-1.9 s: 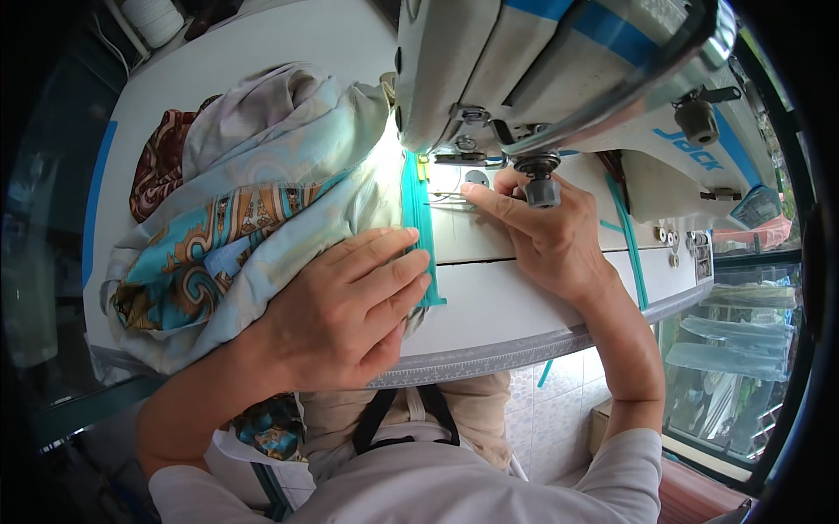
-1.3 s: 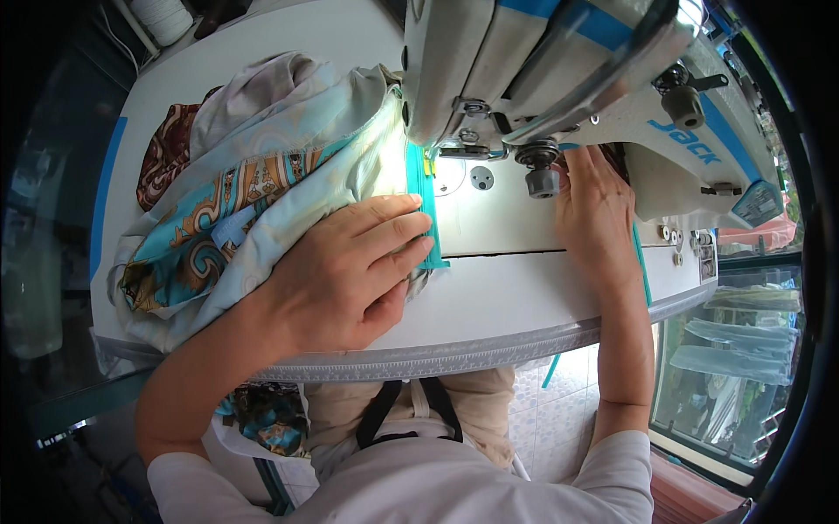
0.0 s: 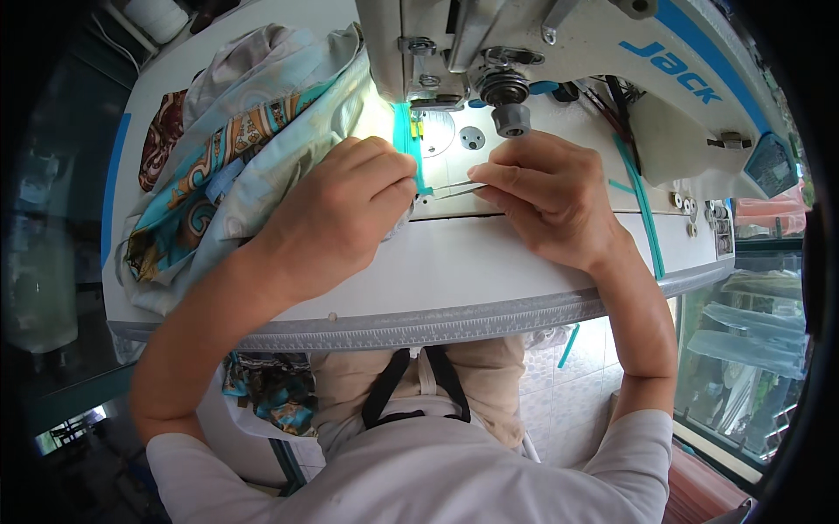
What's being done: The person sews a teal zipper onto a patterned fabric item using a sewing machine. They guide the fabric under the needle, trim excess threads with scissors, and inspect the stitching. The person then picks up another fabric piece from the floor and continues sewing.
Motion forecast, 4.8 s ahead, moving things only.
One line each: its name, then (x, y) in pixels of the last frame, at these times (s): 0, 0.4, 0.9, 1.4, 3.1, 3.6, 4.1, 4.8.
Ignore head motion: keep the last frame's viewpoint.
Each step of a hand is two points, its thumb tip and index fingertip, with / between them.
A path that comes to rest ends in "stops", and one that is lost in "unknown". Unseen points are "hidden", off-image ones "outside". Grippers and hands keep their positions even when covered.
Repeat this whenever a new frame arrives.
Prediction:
metal tweezers: (465, 187) (451, 193) (447, 195) (449, 191) (457, 178) (452, 178) stops
left hand: (395, 204)/(408, 188) (389, 196)/(404, 185) (369, 210)/(403, 193) (378, 216)/(403, 198) (395, 190)/(409, 178) stops

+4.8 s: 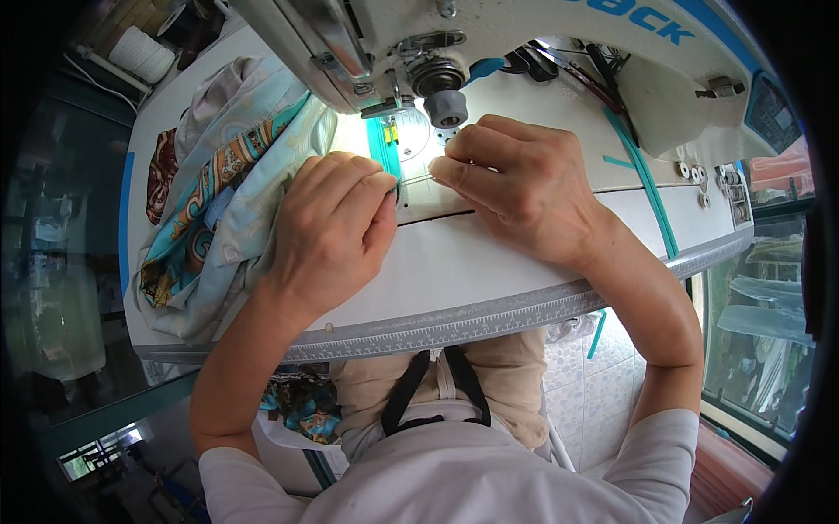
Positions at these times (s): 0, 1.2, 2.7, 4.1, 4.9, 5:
metal tweezers: (427, 177) (433, 176) (427, 150) stops
left hand: (383, 197)/(389, 183) (379, 191)/(385, 183) (367, 256)/(394, 199) (379, 216)/(386, 156) (377, 221)/(383, 163) (377, 222)/(383, 164)
right hand: (474, 182)/(447, 166) (477, 185)/(454, 170) (466, 157)/(434, 145) (470, 161)/(448, 153) (467, 165)/(442, 152) (467, 163)/(438, 149)

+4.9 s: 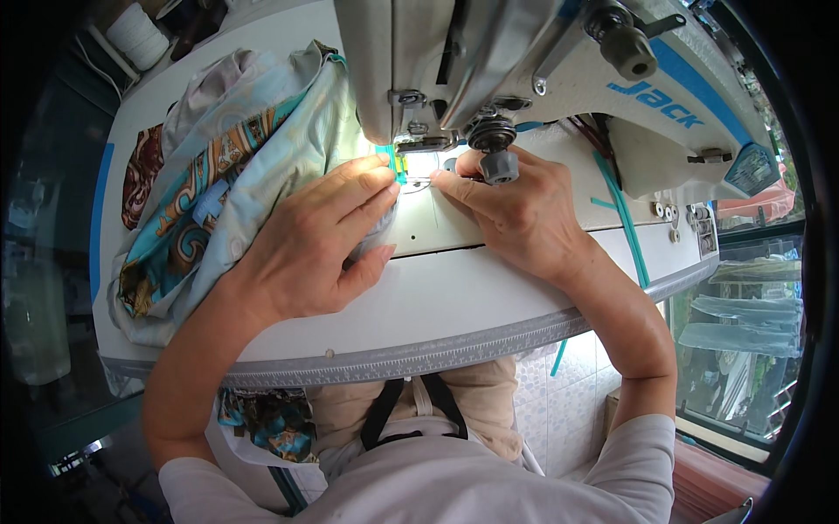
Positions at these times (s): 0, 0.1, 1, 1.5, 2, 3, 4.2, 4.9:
patterned fabric item with teal zipper: (243, 181) (240, 180) (242, 178) (236, 182) (233, 184) (203, 274) (186, 296) (169, 301)
metal tweezers: (427, 181) (427, 180) (448, 175) (477, 169) (501, 185) (537, 170) hidden hidden
left hand: (379, 248)/(391, 191) (379, 250)/(390, 192) (384, 232)/(393, 167) (385, 237)/(391, 173) (372, 234)/(385, 176) (303, 376)/(281, 325) (236, 335)/(245, 326) (225, 337)/(215, 312)
right hand: (468, 199)/(446, 185) (468, 197)/(443, 182) (477, 189)/(476, 182) (488, 161)/(484, 150) (503, 198)/(500, 178) (538, 175)/(534, 165) (287, 302)/(274, 280) (267, 290)/(260, 281)

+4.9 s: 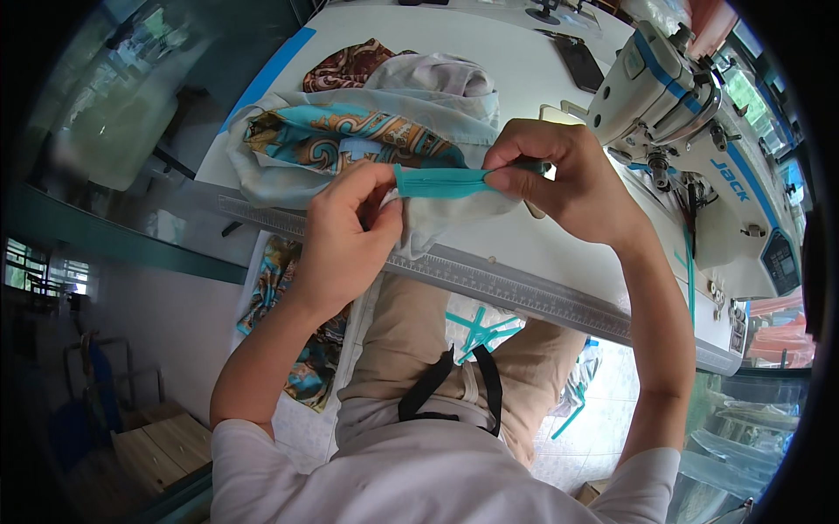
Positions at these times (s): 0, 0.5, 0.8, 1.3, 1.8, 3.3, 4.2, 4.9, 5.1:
patterned fabric item with teal zipper: (380, 144) (473, 59) (450, 182) (464, 173) (466, 167) (472, 156) (462, 158) stops
left hand: (392, 208)/(403, 182) outside (476, 73)/(489, 79) (435, 52)/(461, 49) (503, 227)/(503, 241) (512, 238)/(508, 225) (510, 240)/(507, 231) (514, 235)/(532, 221) (514, 233)/(531, 222)
right hand: (495, 177)/(491, 169) (559, 94)/(541, 84) (536, 261)/(534, 253) (547, 295)/(555, 258) (546, 302)/(549, 268) (545, 232)/(532, 234) (538, 242)/(530, 244) (537, 245)/(531, 240) (527, 248)/(524, 246)

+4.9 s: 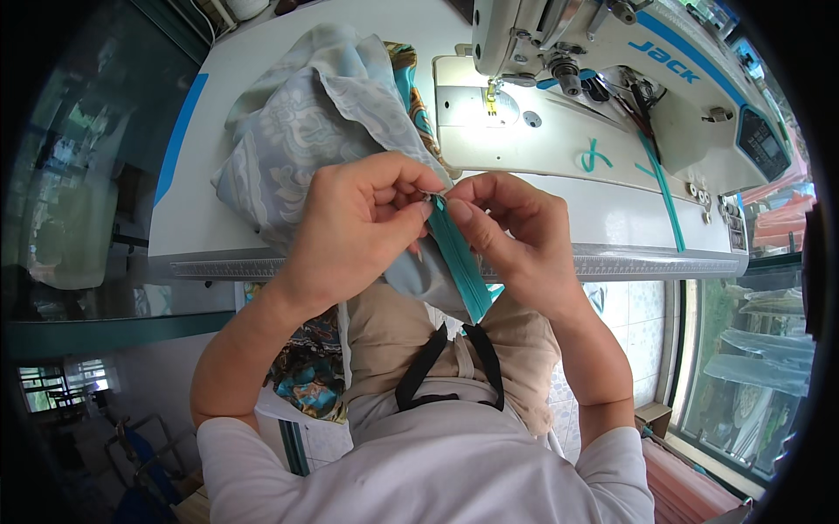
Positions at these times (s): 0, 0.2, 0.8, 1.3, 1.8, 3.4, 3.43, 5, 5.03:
patterned fabric item with teal zipper: (341, 147) (338, 149) (324, 149) (372, 155) (382, 156) (366, 143) (366, 142) (386, 120) (383, 118)
left hand: (423, 210)/(439, 188) (421, 208)/(437, 190) (423, 185)/(431, 174) (483, 149)/(490, 136) (477, 140)/(472, 126) (458, 185)/(485, 146) (459, 185)/(486, 146) (480, 194)/(492, 142) (483, 195)/(495, 142)
right hand: (450, 212)/(446, 208) (444, 219)/(443, 216) (445, 206)/(443, 204) (502, 204)/(502, 177) (497, 204)/(497, 173) (497, 210)/(501, 176) (498, 210)/(502, 175) (633, 120)/(628, 116) (631, 118)/(626, 115)

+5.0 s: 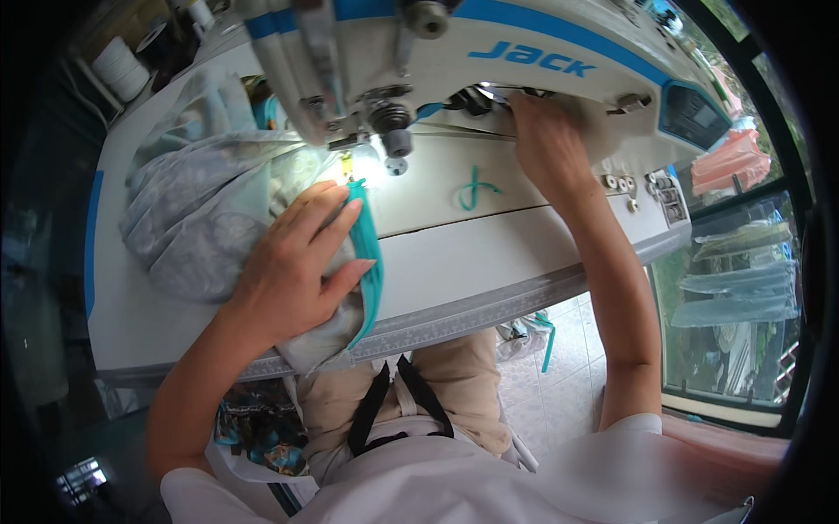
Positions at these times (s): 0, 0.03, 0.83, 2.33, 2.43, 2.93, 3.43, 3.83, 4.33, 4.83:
metal tweezers: (469, 131) (469, 131) (451, 123) (382, 174) (381, 175) (381, 185) (386, 183) (384, 184) (375, 167) (372, 168)
left hand: (357, 264)/(356, 205) (360, 265)/(360, 205) (364, 254)/(353, 203) (331, 207)/(339, 189) (331, 209)/(338, 190) (332, 201)/(341, 189) (331, 203)/(341, 186) (334, 197)/(332, 174) (340, 196)/(337, 187) (340, 194)/(337, 185)
right hand: (529, 122)/(522, 118) (527, 119)/(521, 116) (477, 125)/(480, 118) (414, 183)/(408, 179) (409, 184)/(403, 183) (421, 198)/(420, 195) (424, 200)/(422, 194) (426, 201)/(422, 194) (410, 178)/(408, 171) (408, 176)/(410, 171)

